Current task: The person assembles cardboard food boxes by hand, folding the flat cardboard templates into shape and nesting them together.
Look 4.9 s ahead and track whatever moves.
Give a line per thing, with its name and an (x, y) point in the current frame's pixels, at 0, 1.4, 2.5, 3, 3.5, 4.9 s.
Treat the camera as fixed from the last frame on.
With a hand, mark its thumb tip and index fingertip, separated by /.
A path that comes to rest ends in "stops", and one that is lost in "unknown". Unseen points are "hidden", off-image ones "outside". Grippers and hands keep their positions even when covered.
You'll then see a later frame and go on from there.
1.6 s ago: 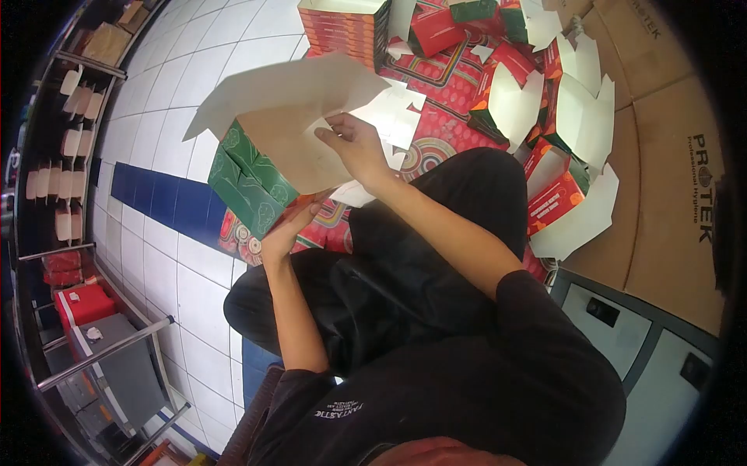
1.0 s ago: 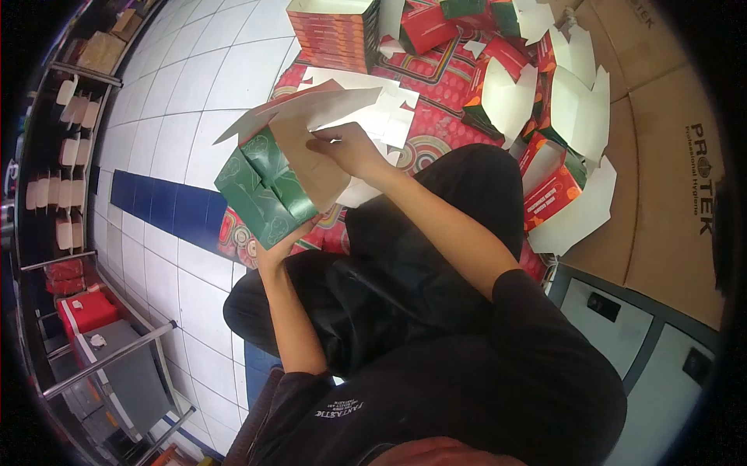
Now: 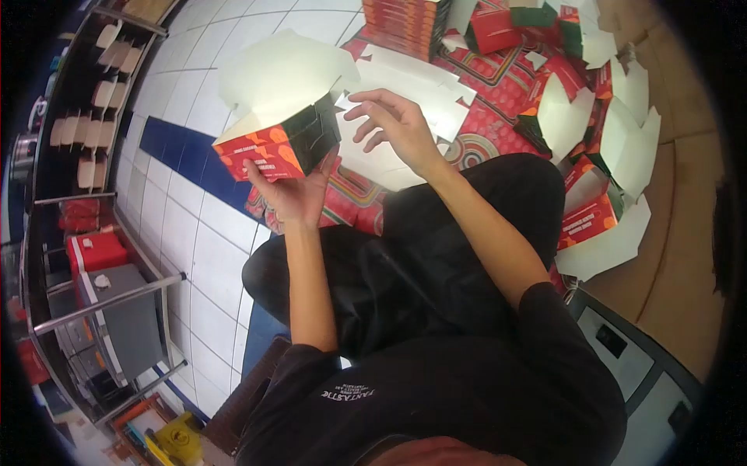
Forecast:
stack of nested red-green food boxes: (280, 130) (285, 132) (361, 141) (361, 147) (361, 141) (347, 146)
red-green cardboard food box: (551, 113) (551, 113) (551, 113) (550, 107) (547, 61) (377, 111)
left hand: (244, 161)/(278, 124) (270, 147)/(294, 129) (353, 169)/(295, 132) (365, 183)/(313, 140) (371, 167)/(316, 138) (369, 174)/(312, 122)
right hand: (366, 103)/(350, 100) (343, 166)/(342, 101) (451, 86)/(456, 69) (546, 89)/(546, 92) (545, 80)/(547, 65) (376, 150)/(380, 141)

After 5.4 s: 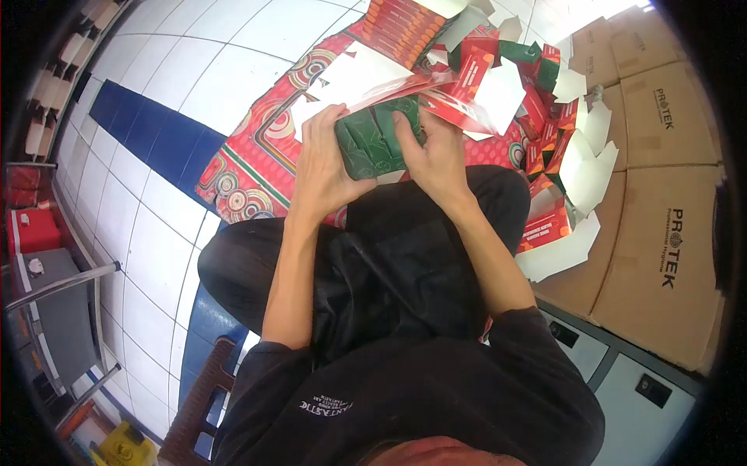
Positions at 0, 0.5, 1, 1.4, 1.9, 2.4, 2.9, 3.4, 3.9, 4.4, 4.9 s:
stack of nested red-green food boxes: (362, 144) (366, 139) (374, 144) (372, 140) (371, 145) (369, 146) (359, 140) (332, 149) (333, 143) (329, 138) (323, 143)
red-green cardboard food box: (403, 128) (399, 134) (407, 141) (406, 137) (406, 141) (401, 141) (377, 140) (339, 146) (341, 139) (338, 135) (331, 139)
left hand: (369, 173)/(345, 103) (370, 171)/(342, 103) (376, 178)/(342, 112) (375, 179)/(338, 113) (377, 183)/(336, 113) (369, 182)/(334, 120) (337, 161)/(316, 115) (341, 149)/(329, 136) (357, 133)/(347, 124) (359, 130)/(342, 129) (357, 132)/(340, 139)
right hand: (397, 117)/(404, 120) (421, 111)/(419, 99) (446, 102)/(444, 93) (432, 105)/(431, 97) (432, 106)/(429, 94) (433, 106)/(429, 93) (418, 110)/(416, 108) (366, 142)/(365, 140) (352, 143)/(358, 149) stops

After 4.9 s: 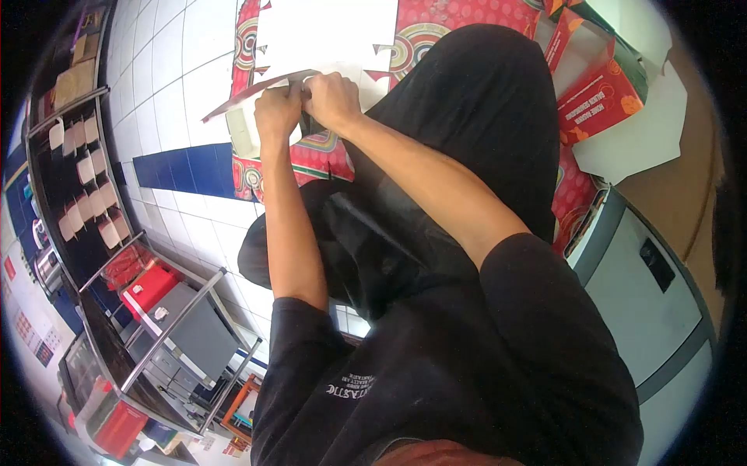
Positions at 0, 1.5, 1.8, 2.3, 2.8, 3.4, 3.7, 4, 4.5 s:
stack of nested red-green food boxes: (274, 116) (254, 130) (249, 128) (257, 117) (255, 111) (237, 110) (248, 100) (250, 96) (235, 115)
red-green cardboard food box: (272, 113) (241, 109) (243, 111) (251, 101) (243, 92) (223, 97) (235, 88) (237, 84) (225, 100)
left hand: (299, 83)/(295, 95) (234, 161)/(203, 143) (260, 146)/(208, 134) (292, 136)/(220, 118) (253, 128)/(218, 127) (226, 138)/(223, 137) (222, 138)/(222, 137) (229, 134)/(221, 131) (246, 135)/(207, 140)
right hand: (305, 98)/(310, 96) (260, 59)/(292, 56) (243, 73)/(247, 73) (256, 119)/(270, 110) (236, 45)/(238, 55) (242, 98)/(239, 89) outside outside (249, 18)/(244, 6)

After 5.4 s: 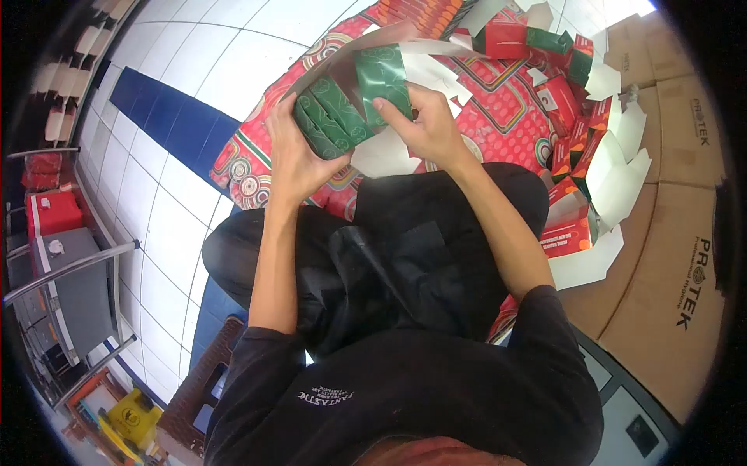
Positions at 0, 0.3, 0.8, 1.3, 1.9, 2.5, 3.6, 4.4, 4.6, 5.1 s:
stack of nested red-green food boxes: (327, 116) (332, 118) (347, 131) (340, 116) (349, 117) (347, 121) (357, 128) (355, 121) (356, 130) (361, 127)
red-green cardboard food box: (341, 107) (346, 109) (356, 125) hidden hidden hidden hidden hidden hidden hidden
red-green cardboard food box: (388, 82) (384, 86) (382, 118) (373, 101) (380, 106) (377, 111) (392, 121) (389, 111) (391, 122) (384, 120)
left hand: (347, 149)/(297, 91) (347, 151)/(298, 91) (348, 160)/(320, 97) (349, 157)/(286, 97) (355, 164)/(293, 98) (354, 167)/(293, 103) (358, 172)/(307, 108) (363, 171)/(310, 101) (360, 174)/(313, 108) (354, 162)/(322, 102)
right hand: (379, 106)/(380, 102) (374, 107)/(379, 103) (374, 101)/(370, 104) (433, 66)/(424, 64) (423, 74)/(421, 73) (421, 71)/(416, 72) (413, 85)/(412, 76) (427, 72)/(430, 71) (423, 73)/(424, 69) (379, 103)/(372, 97)

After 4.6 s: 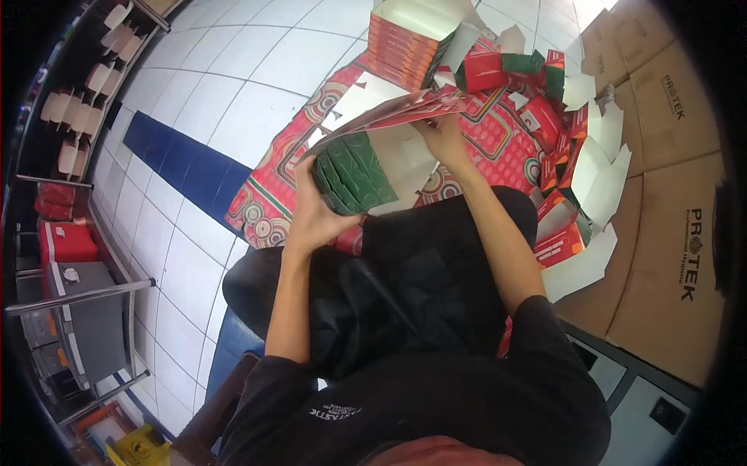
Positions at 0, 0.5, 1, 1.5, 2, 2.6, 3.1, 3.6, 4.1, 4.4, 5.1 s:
stack of nested red-green food boxes: (356, 171) (359, 169) (366, 167) (340, 161) (359, 163) (337, 158) (337, 162) (345, 174) (359, 176) (360, 177) (373, 170)
red-green cardboard food box: (385, 162) (379, 161) (386, 162) (357, 151) (368, 145) (353, 143) (353, 149) (365, 165) hidden hidden hidden
red-green cardboard food box: (592, 178) (592, 178) (592, 178) (599, 180) (406, 87) (373, 127) (373, 135) (379, 158) (408, 170) (408, 173) (399, 160)
left hand: (362, 209)/(317, 154) (356, 200)/(324, 148) (360, 204)/(336, 150) (349, 199)/(300, 155) (359, 200)/(307, 153) (359, 199)/(297, 146) (355, 196)/(298, 144) (352, 202)/(311, 144) (359, 208)/(313, 149) (360, 211)/(315, 152) (364, 202)/(333, 149)
right hand: (409, 114)/(411, 111) (373, 146)/(367, 141) (418, 118)/(417, 112) (579, 159)/(581, 159) (431, 143)/(426, 125) (379, 156)/(384, 152) (373, 165)/(382, 163) (380, 142)/(383, 132) (446, 138)/(452, 123) (440, 143)/(449, 125) (411, 141)/(407, 134)

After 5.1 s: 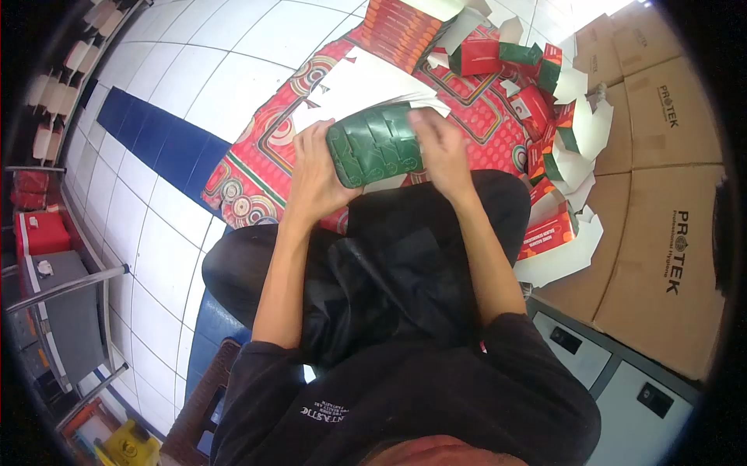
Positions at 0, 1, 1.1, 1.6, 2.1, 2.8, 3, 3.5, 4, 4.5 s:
stack of nested red-green food boxes: (371, 144) (372, 150) (372, 151) (372, 149) (364, 133) (371, 137) (371, 135) (354, 127) (354, 137) (358, 139)
red-green cardboard food box: (405, 135) (401, 141) (400, 142) (398, 144) (381, 109) (380, 106) (380, 107) (381, 111) (382, 123) (385, 127)
red-green cardboard food box: (564, 163) (564, 163) (564, 163) (564, 163) (564, 170) (588, 152) (571, 157) (511, 103) (429, 106) (415, 117)
right hand: (415, 117)/(410, 110) (394, 125)/(390, 118) (392, 127)/(388, 120) (387, 137)/(392, 125) (540, 177)/(549, 179) (636, 181)/(625, 162) (630, 168)/(613, 145) (509, 135)/(507, 121) (434, 139)/(438, 104) (416, 148)/(435, 92)

